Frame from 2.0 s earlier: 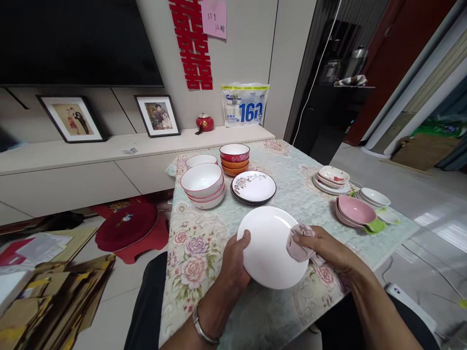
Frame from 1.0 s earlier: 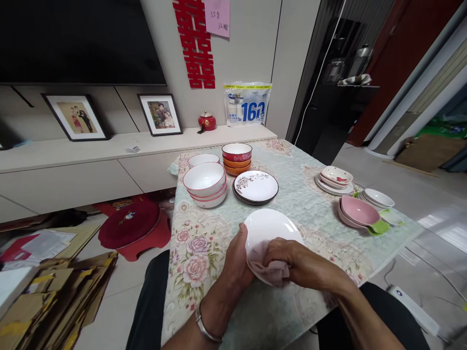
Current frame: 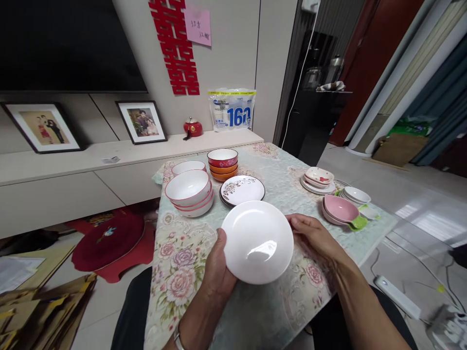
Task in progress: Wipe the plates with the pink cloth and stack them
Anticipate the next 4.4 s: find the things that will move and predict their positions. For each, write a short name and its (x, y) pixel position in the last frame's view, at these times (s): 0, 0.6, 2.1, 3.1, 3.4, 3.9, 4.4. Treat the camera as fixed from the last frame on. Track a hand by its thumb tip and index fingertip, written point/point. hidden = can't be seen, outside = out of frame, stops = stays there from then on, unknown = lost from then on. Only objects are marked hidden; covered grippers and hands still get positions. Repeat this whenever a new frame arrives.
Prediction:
plain white plate: (257, 242) (283, 213) (293, 198) stops
pink cloth: (284, 227) (271, 242) (271, 242) (264, 245) (265, 243) (251, 244) (251, 244)
left hand: (223, 227)/(238, 222) (238, 228)/(254, 220) (250, 240)/(258, 231) (248, 233)/(253, 226) stops
right hand: (288, 221)/(280, 225) (303, 215)/(306, 219) (301, 210)/(305, 206) (265, 233)/(261, 230) (262, 227)/(257, 227) (266, 192)/(271, 204) (255, 193)/(264, 197)

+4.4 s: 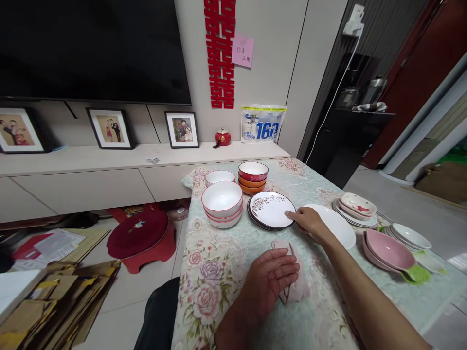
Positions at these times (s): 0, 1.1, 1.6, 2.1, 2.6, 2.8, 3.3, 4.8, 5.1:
dark-rimmed floral plate: (272, 209) (275, 249) (283, 261) (291, 276) (302, 294) (304, 295) (298, 279) (299, 275) (302, 287)
pink cloth: (293, 276) (293, 276) (336, 260) (315, 258) (276, 262) (285, 269) (293, 247) (302, 249) (276, 254)
left hand: (286, 259)/(287, 253) (265, 262)/(258, 236) (272, 272)/(268, 245) (279, 288)/(278, 258) (284, 301)/(286, 268) (282, 301)/(284, 264) (288, 295)/(282, 253) (290, 288)/(281, 250) (286, 298)/(288, 265)
right hand: (285, 213)/(295, 219) (309, 266)/(297, 258) (324, 259)/(319, 250) (311, 258)/(308, 252) (285, 263)/(271, 256) (286, 272)/(275, 266) (296, 249)/(294, 247) (305, 248)/(306, 248) (279, 259)/(271, 254)

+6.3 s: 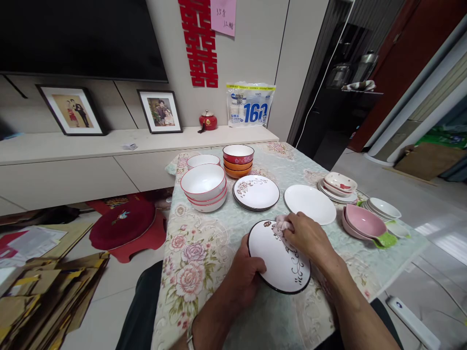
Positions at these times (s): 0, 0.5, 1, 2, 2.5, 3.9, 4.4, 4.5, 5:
pink cloth: (282, 228) (260, 237) (275, 220) (270, 220) (278, 229) (273, 220) (266, 231) (277, 226) (275, 262)
left hand: (265, 271)/(264, 231) (264, 273)/(264, 235) (268, 265)/(264, 228) (264, 268)/(261, 226) (266, 272)/(268, 232) (266, 270)/(263, 230) (266, 274)/(267, 233) (266, 272)/(266, 230) (254, 229)/(275, 230)
right hand: (289, 228)/(287, 228) (267, 240)/(259, 235) (282, 224)/(280, 223) (275, 225)/(272, 221) (283, 227)/(284, 232) (279, 224)/(277, 221) (272, 233)/(268, 229) (283, 227)/(282, 227) (283, 263)/(269, 261)

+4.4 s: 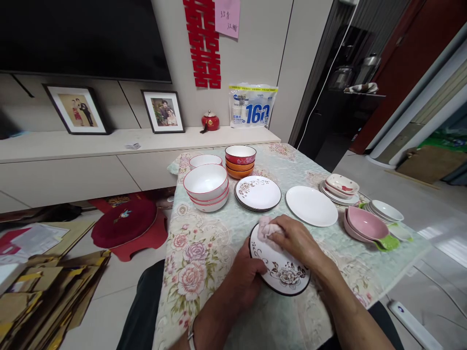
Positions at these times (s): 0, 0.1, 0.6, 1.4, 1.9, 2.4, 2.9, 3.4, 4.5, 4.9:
dark-rimmed floral plate: (279, 258) (279, 257) (279, 256) (279, 255) (279, 255) (278, 256) (276, 248) (284, 260) (286, 263) (278, 255)
pink cloth: (268, 231) (279, 227) (277, 263) (282, 243) (280, 262) (265, 252) (281, 227) (269, 242) (284, 231) (266, 225)
left hand: (268, 274)/(269, 233) (268, 272)/(268, 231) (256, 229)/(277, 230) (254, 227)/(276, 227) (254, 228)/(277, 229) (260, 231)/(275, 230) (266, 262)/(267, 228) (269, 279)/(277, 239) (269, 272)/(275, 235) (267, 274)/(270, 234)
right hand: (274, 234)/(270, 230) (284, 228)/(284, 228) (284, 264)/(270, 261) (289, 246)/(278, 240) (293, 262)/(275, 258) (270, 254)/(258, 252) (289, 228)/(288, 228) (277, 248)/(266, 242) (291, 228)/(292, 234) (278, 232)/(270, 229)

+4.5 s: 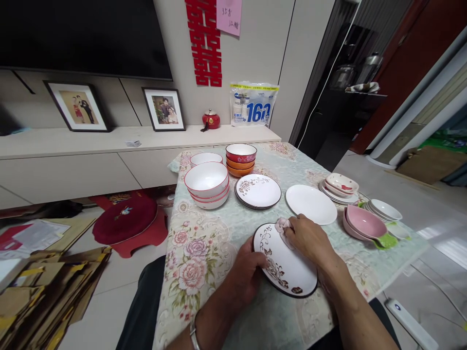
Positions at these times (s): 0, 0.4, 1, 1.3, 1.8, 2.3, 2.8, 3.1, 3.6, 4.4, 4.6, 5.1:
dark-rimmed floral plate: (285, 260) (277, 251) (276, 249) (276, 250) (275, 251) (276, 250) (276, 250) (276, 251) (277, 252) (286, 246) (294, 230) (271, 239)
pink cloth: (283, 228) (265, 222) (266, 227) (270, 257) (262, 256) (260, 232) (273, 246) (288, 278) (293, 225) (313, 222) (331, 217) (292, 256)
left hand: (268, 268)/(275, 232) (266, 270)/(269, 231) (253, 226)/(272, 224) (251, 226)/(276, 227) (247, 224)/(272, 227) (256, 227)/(273, 224) (255, 229)/(274, 227) (264, 236)/(265, 225) (263, 239)/(263, 228) (270, 238)/(274, 226) (264, 232)/(271, 229) (249, 222)/(272, 228)
right hand: (290, 226)/(291, 231) (278, 229)/(269, 227) (274, 229)/(269, 231) (280, 259)/(265, 257) (269, 257)/(254, 256) (269, 236)/(258, 236) (285, 252)/(277, 250) (292, 275)/(274, 275) (301, 228)/(300, 229) (298, 227)/(298, 214) (313, 218)/(316, 208) (297, 260)/(283, 245)

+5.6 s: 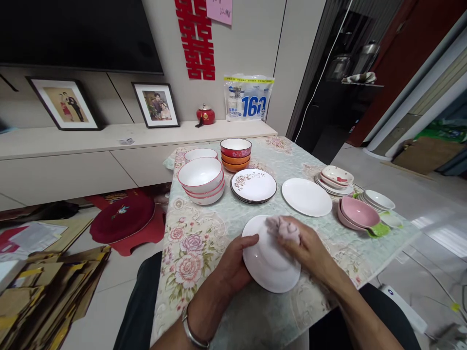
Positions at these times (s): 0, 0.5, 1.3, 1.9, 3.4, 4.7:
pink cloth: (284, 230) (274, 218) (281, 222) (249, 233) (257, 222) (256, 227)
left hand: (261, 238)/(270, 230) (273, 250)/(269, 221) (267, 245)/(260, 218) (271, 253)/(267, 227) (274, 253)/(267, 225) (274, 257)/(269, 230)
right hand: (278, 235)/(271, 223) (271, 221)/(267, 210) (280, 215)/(281, 221) (255, 232)/(244, 230) (262, 223)/(254, 219) (262, 224)/(254, 225)

